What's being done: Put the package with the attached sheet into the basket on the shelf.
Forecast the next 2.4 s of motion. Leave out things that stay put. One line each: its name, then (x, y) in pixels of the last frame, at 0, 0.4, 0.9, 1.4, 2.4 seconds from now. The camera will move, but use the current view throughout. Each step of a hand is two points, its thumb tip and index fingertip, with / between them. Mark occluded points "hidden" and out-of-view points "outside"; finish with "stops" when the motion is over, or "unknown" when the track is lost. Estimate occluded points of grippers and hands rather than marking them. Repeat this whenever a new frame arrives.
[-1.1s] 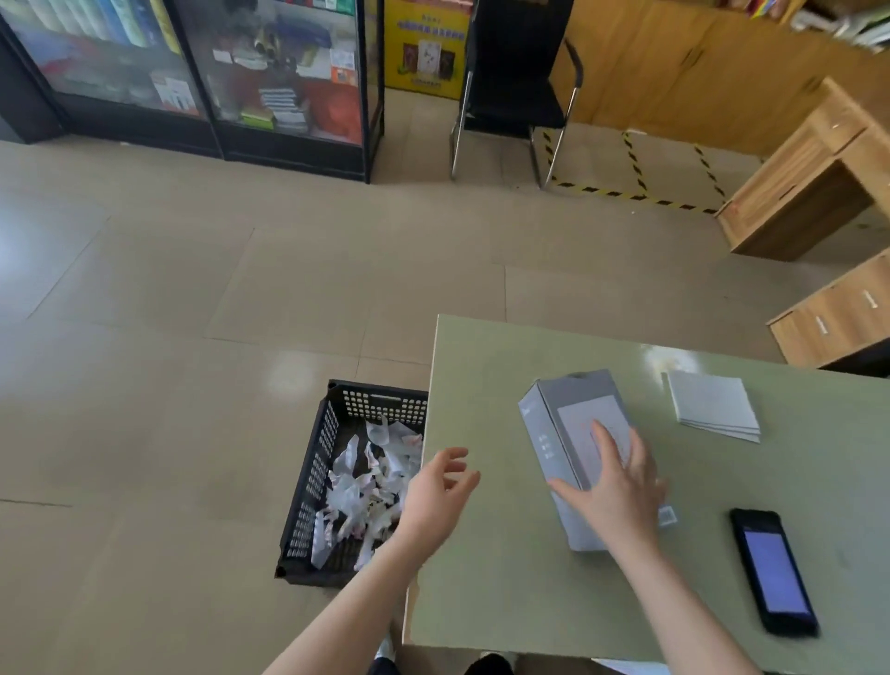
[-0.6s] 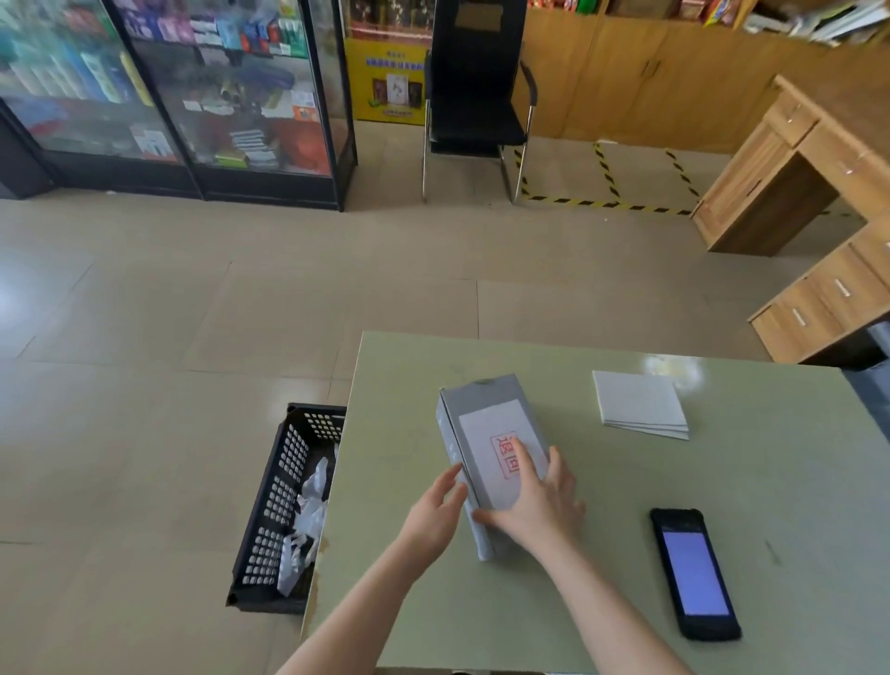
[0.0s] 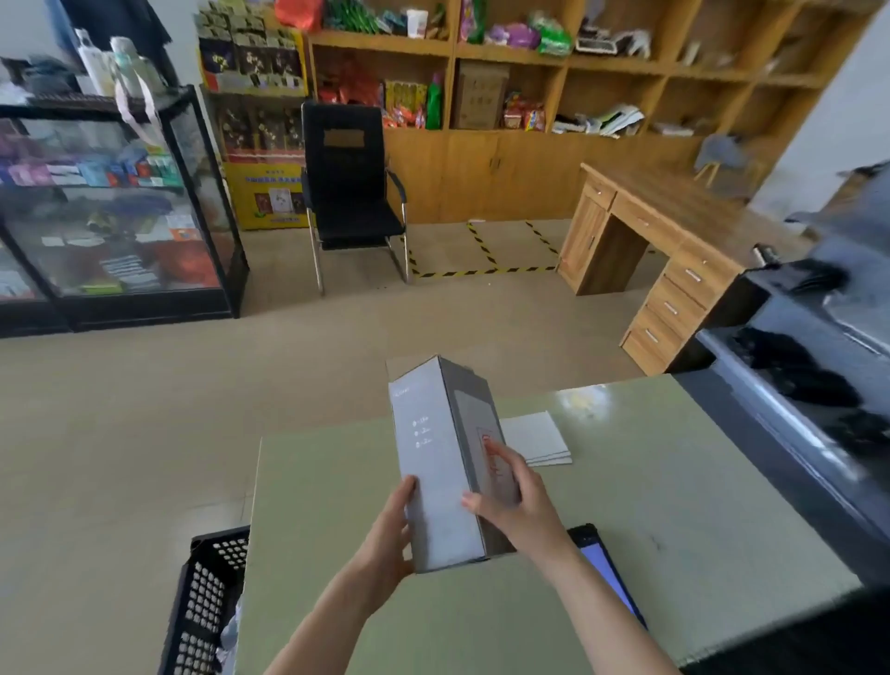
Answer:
gray box with white label: (452, 463) (624, 486) hidden hidden hidden
left hand: (416, 480)/(435, 487) (588, 489)/(604, 500) unknown
right hand: (460, 501)/(480, 443) (651, 543)/(681, 489) unknown

